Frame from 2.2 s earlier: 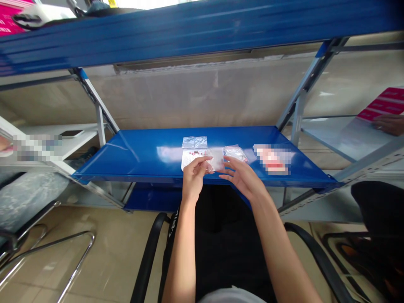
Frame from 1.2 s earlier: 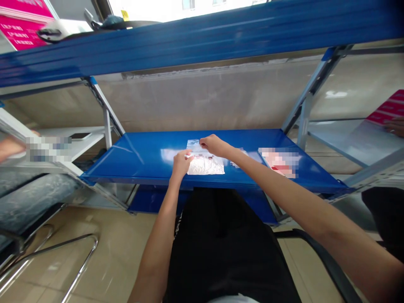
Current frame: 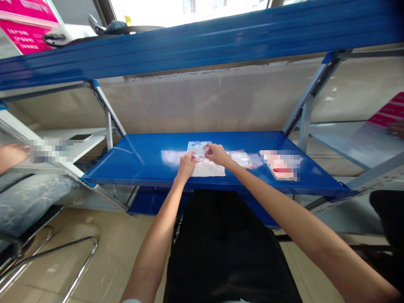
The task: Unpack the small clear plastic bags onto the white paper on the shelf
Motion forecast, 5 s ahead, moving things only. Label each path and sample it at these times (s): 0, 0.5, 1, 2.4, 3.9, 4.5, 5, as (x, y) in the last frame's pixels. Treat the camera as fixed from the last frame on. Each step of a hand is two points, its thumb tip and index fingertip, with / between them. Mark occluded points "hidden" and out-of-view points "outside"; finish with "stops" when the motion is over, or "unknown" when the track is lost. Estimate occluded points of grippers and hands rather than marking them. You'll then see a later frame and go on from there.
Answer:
small clear plastic bag: (200, 152) (200, 152) (213, 144) (214, 148) (221, 147) stops
small clear plastic bag: hidden hidden hidden hidden (245, 161) (242, 174) (237, 179)
left hand: (195, 160)/(198, 154) (196, 160)/(197, 153) (207, 152)/(205, 147) unknown
right hand: (208, 155)/(203, 150) (208, 155)/(203, 151) (211, 149)/(215, 145) (216, 148)/(217, 148) (253, 163)/(252, 158) (248, 168)/(248, 167) (242, 175)/(240, 175)

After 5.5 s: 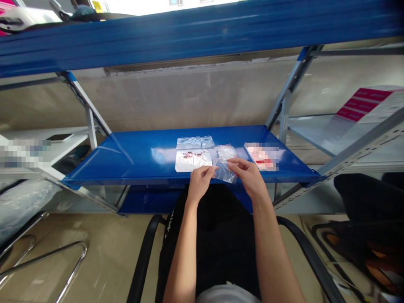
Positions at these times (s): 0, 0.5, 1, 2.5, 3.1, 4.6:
small clear plastic bag: (225, 171) (214, 163) (214, 164) (209, 163) (211, 162) (188, 149)
left hand: (214, 167)/(219, 169) (219, 168)/(219, 168) (221, 171)/(219, 171) (203, 167)/(209, 166) (206, 166)/(208, 161) (188, 159)/(188, 157)
right hand: (228, 164)/(227, 163) (228, 160)/(228, 161) (215, 168)/(216, 169) (217, 168)/(217, 172) (221, 158)/(220, 161) (194, 149)/(191, 151)

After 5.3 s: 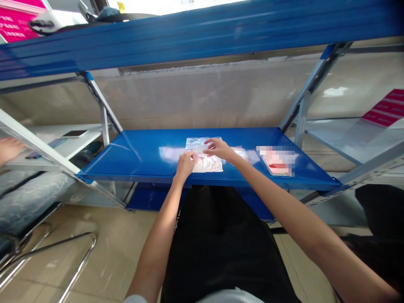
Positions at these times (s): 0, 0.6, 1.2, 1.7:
small clear plastic bag: (199, 151) (201, 151) (206, 142) (202, 147)
left hand: (197, 159)/(198, 158) (198, 158)/(200, 154) (200, 148)/(199, 148) (196, 143)/(196, 142)
right hand: (204, 153)/(203, 146) (209, 155)/(206, 155) (204, 150)/(208, 149) (207, 153)/(206, 147)

